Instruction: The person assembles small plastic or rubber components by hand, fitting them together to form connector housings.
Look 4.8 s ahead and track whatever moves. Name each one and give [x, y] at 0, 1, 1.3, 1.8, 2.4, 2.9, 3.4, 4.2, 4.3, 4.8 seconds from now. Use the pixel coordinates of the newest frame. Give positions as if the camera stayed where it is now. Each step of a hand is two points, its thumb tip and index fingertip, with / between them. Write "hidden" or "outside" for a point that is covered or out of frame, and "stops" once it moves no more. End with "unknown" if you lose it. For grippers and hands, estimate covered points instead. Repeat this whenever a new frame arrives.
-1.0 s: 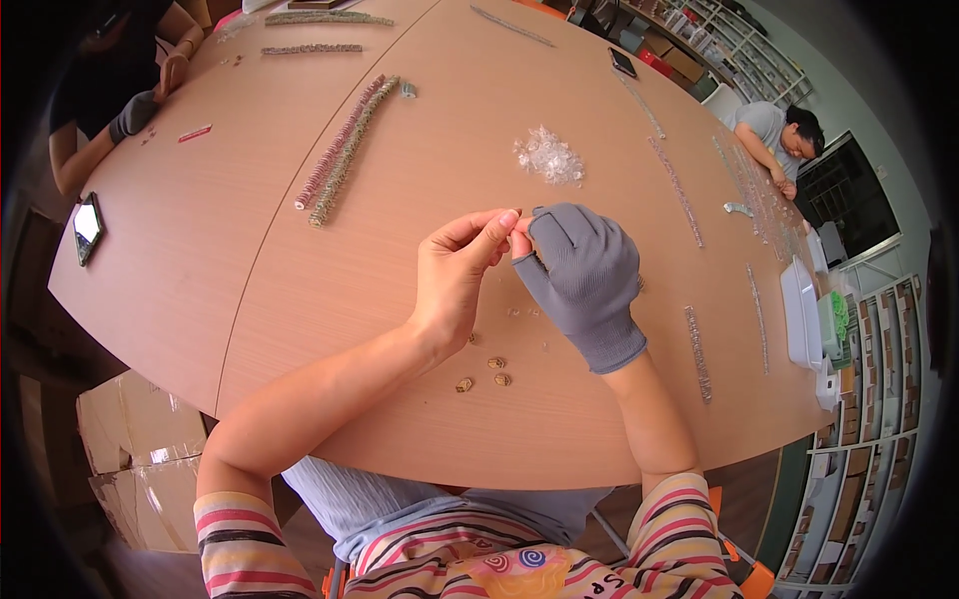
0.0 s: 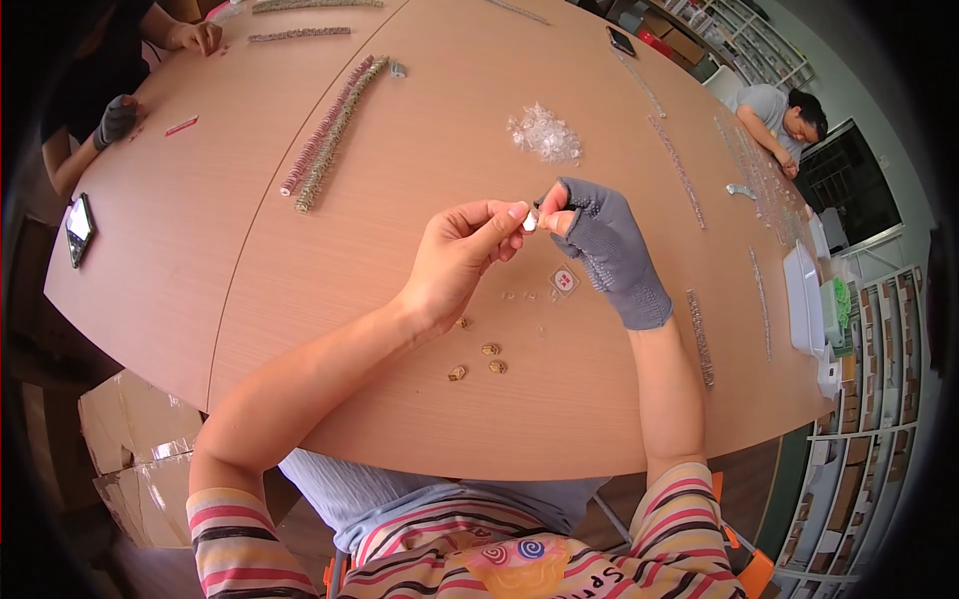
strung stack of gold buttons: hidden [460, 210] [502, 258] hidden hidden [491, 235] [477, 234] [488, 246] [490, 248] [496, 256]
small gold button: [463, 322] [462, 318] [539, 235] hidden hidden [496, 214] hidden hidden hidden hidden
left hand: [509, 205]/[521, 221] [466, 158]/[496, 174] [518, 208]/[545, 234] [527, 227]/[539, 229] [544, 223]/[558, 228] [488, 190]/[514, 204] [482, 200]/[510, 205] [537, 257]/[553, 265] [539, 256]/[552, 262] [532, 250]/[537, 254]
right hand: [549, 218]/[551, 228] [476, 325]/[485, 309] [544, 251]/[552, 236] [547, 251]/[551, 243] [536, 251]/[560, 249] [573, 286]/[588, 275] [503, 355]/[502, 340] [549, 281]/[569, 273] stops

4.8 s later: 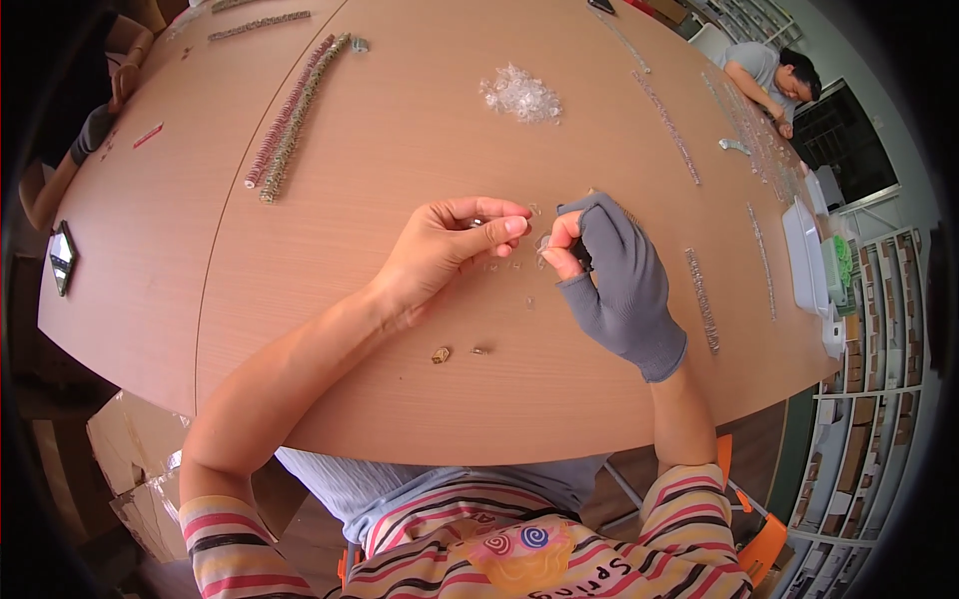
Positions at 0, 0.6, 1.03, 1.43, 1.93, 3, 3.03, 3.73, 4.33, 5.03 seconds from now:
strung stack of gold buttons: [478, 226] [460, 211] [496, 279] [496, 276] hidden [494, 255] [496, 250] [480, 262] hidden hidden
small gold button: [479, 350] [479, 350] [540, 266] [542, 241] hidden [491, 237] [490, 237] hidden hidden hidden
small gold button: [441, 355] [441, 355] [441, 355] [441, 355] [441, 355] [441, 355] [441, 355] [527, 252] [537, 244] [526, 241]
left hand: [515, 216]/[522, 220] [453, 182]/[490, 182] [524, 227]/[546, 270] [533, 225]/[551, 269] [530, 223]/[549, 246] [493, 220]/[527, 236] [490, 217]/[527, 232] [510, 195]/[533, 240] [523, 220]/[541, 258] [538, 232]/[542, 269]
right hand: [543, 248]/[562, 242] [506, 337]/[512, 322] [554, 266]/[552, 252] [549, 263]/[552, 245] [539, 255]/[551, 240] [562, 241]/[577, 235] [559, 249]/[572, 241] [527, 272]/[537, 251] [532, 261]/[556, 250] [534, 257]/[551, 245]

